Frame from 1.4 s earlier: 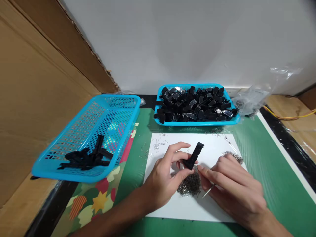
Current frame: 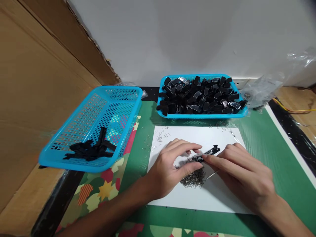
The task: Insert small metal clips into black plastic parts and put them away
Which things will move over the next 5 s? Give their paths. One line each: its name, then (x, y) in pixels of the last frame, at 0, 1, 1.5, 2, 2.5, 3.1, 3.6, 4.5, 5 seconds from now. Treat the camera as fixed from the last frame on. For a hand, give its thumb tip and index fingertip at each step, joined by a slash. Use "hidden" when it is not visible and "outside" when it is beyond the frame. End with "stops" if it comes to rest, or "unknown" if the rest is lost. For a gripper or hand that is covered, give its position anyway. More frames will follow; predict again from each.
black plastic part: (206, 154) (197, 151) (195, 153) (198, 154) (195, 156) (196, 148) hidden hidden hidden
black plastic part: (101, 139) (101, 139) (101, 139) (101, 139) (101, 139) (101, 139) (101, 139) (101, 139) (95, 130)
thin metal pin tool: (211, 175) hidden hidden (209, 136) (205, 145) hidden hidden hidden hidden
left hand: (202, 167)/(202, 151) (194, 154)/(195, 149) (195, 155)/(194, 156) (196, 157)/(195, 159) (194, 158)/(194, 164) (188, 151)/(188, 148) (229, 75)/(224, 73) (94, 109)/(97, 113) (97, 139)/(93, 140)
right hand: (215, 162)/(205, 159) (202, 143)/(205, 146) (197, 146)/(201, 150) (198, 146)/(202, 148) (196, 150)/(201, 157) (215, 149)/(216, 151) (210, 152)/(204, 154) (201, 152)/(197, 154) (198, 150)/(198, 156)

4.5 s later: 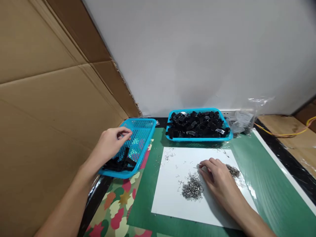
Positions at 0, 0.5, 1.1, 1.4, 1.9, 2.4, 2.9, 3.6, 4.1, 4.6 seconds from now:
black plastic part: (125, 157) (125, 149) (125, 138) (164, 153) (190, 166) (190, 171) (185, 168) (194, 162) (196, 164) (195, 164)
thin metal pin tool: hidden hidden (201, 151) (206, 150) (206, 158) (207, 168) (208, 178) (208, 183) (207, 185) (208, 181)
left hand: (133, 134)/(132, 136) (128, 154)/(124, 155) (127, 134)/(128, 131) (168, 142)/(170, 140) (189, 161)/(188, 163) (195, 172)/(195, 177) (192, 167)/(193, 171) (193, 173)/(191, 152) (194, 174)/(193, 153) (193, 171)/(195, 152)
right hand: (201, 168)/(198, 170) (200, 167)/(201, 173) (201, 155)/(200, 155) (201, 157)/(201, 158) (200, 171)/(198, 170) (196, 176)/(193, 173) (195, 169)/(193, 170) (198, 171)/(197, 177) (196, 173)/(196, 181) (199, 174)/(192, 172)

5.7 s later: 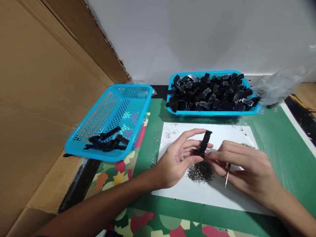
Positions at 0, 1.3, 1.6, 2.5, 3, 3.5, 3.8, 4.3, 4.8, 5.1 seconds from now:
black plastic part: (203, 145) (210, 145) (210, 146) (212, 147) (212, 148) (210, 147) (214, 140) (199, 124) (202, 122) (204, 125)
thin metal pin tool: (228, 175) (223, 165) (220, 155) (227, 131) (227, 131) (223, 134) (254, 121) (261, 125) (253, 126) (240, 124)
left hand: (205, 160)/(205, 132) (208, 157)/(204, 138) (206, 148)/(204, 143) (209, 151)/(213, 145) (209, 151)/(212, 147) (208, 151)/(212, 147) (206, 144)/(207, 138) (196, 131)/(191, 127) (197, 133)/(202, 132) (199, 138)/(206, 138)
right hand: (213, 160)/(207, 161) (220, 149)/(210, 151) (216, 147)/(208, 148) (213, 138)/(218, 142) (214, 138)/(218, 142) (212, 140)/(217, 146) (237, 129)/(235, 132) (245, 127)/(242, 131) (242, 124)/(240, 126) (232, 125)/(231, 126)

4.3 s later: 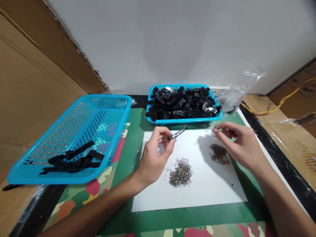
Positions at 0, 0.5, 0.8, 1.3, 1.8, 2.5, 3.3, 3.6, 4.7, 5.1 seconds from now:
black plastic part: (178, 133) (180, 131) (182, 134) (183, 136) (186, 146) (190, 150) stops
thin metal pin tool: (225, 130) (221, 131) (212, 130) (214, 131) (200, 139) (199, 142) (198, 143) stops
left hand: (175, 140)/(171, 137) (176, 142)/(181, 141) (178, 146)/(184, 146) (178, 148)/(186, 148) (185, 154)/(190, 142) (190, 160)/(192, 153) (191, 164)/(191, 154) (191, 164)/(192, 154) (191, 164)/(190, 156) (192, 164)/(190, 158)
right hand: (214, 133)/(213, 136) (213, 130)/(212, 132) (206, 131)/(206, 133) (208, 131)/(209, 138) (198, 139)/(199, 142) (197, 144)/(199, 147) (196, 145)/(199, 148) (197, 145)/(199, 147) stops

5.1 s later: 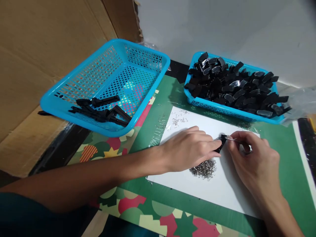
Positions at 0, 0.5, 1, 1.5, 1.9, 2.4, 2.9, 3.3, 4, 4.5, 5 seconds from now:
black plastic part: (220, 143) (220, 143) (219, 143) (219, 142) (222, 142) (222, 142) (223, 140) (234, 127) hidden hidden hidden
black plastic part: (106, 101) (106, 101) (106, 101) (106, 101) (106, 101) (106, 101) (106, 101) (106, 101) (106, 101) (106, 101) (102, 93)
thin metal pin tool: (231, 139) (231, 140) (231, 145) (261, 139) (240, 137) (235, 138) (234, 134) (260, 139) hidden hidden (218, 150)
left hand: (218, 156)/(216, 148) (218, 156)/(218, 146) (217, 156)/(219, 146) (218, 154)/(220, 144) (219, 154)/(221, 145) (219, 155)/(220, 146) (219, 152)/(223, 143) (224, 134)/(239, 124) (268, 87)/(261, 79) (116, 93)/(112, 93) (107, 93)/(97, 95)
right hand: (229, 141)/(229, 141) (228, 141)/(229, 141) (228, 142)/(226, 141) (250, 135)/(238, 127) (245, 132)/(243, 137) (237, 133)/(237, 137) (235, 130)/(234, 136) (265, 134)/(260, 136) (249, 146)/(234, 150) (223, 149)/(214, 152) (214, 148)/(209, 153)

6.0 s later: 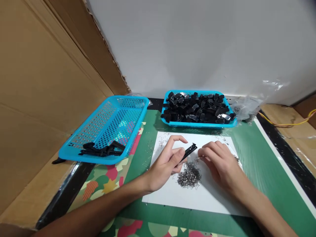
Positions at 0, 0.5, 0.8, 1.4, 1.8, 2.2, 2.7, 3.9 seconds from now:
black plastic part: (188, 153) (180, 144) (186, 151) (185, 151) (188, 152) (188, 150) (194, 155) (194, 154)
thin metal pin tool: (202, 158) (200, 162) (199, 165) (202, 168) (201, 168) (205, 170) (206, 183) (201, 178)
left hand: (185, 148)/(187, 146) (184, 148)/(188, 157) (195, 162)/(195, 165) (196, 166)/(189, 168) (196, 168)/(192, 172) (191, 164)/(195, 168) (196, 170)/(192, 144) (193, 163)/(196, 149)
right hand: (207, 156)/(200, 160) (209, 155)/(201, 158) (202, 163)/(197, 167) (199, 168)/(194, 169) (198, 168)/(195, 170) (200, 168)/(198, 171) (198, 171)/(193, 167) (197, 170)/(190, 165)

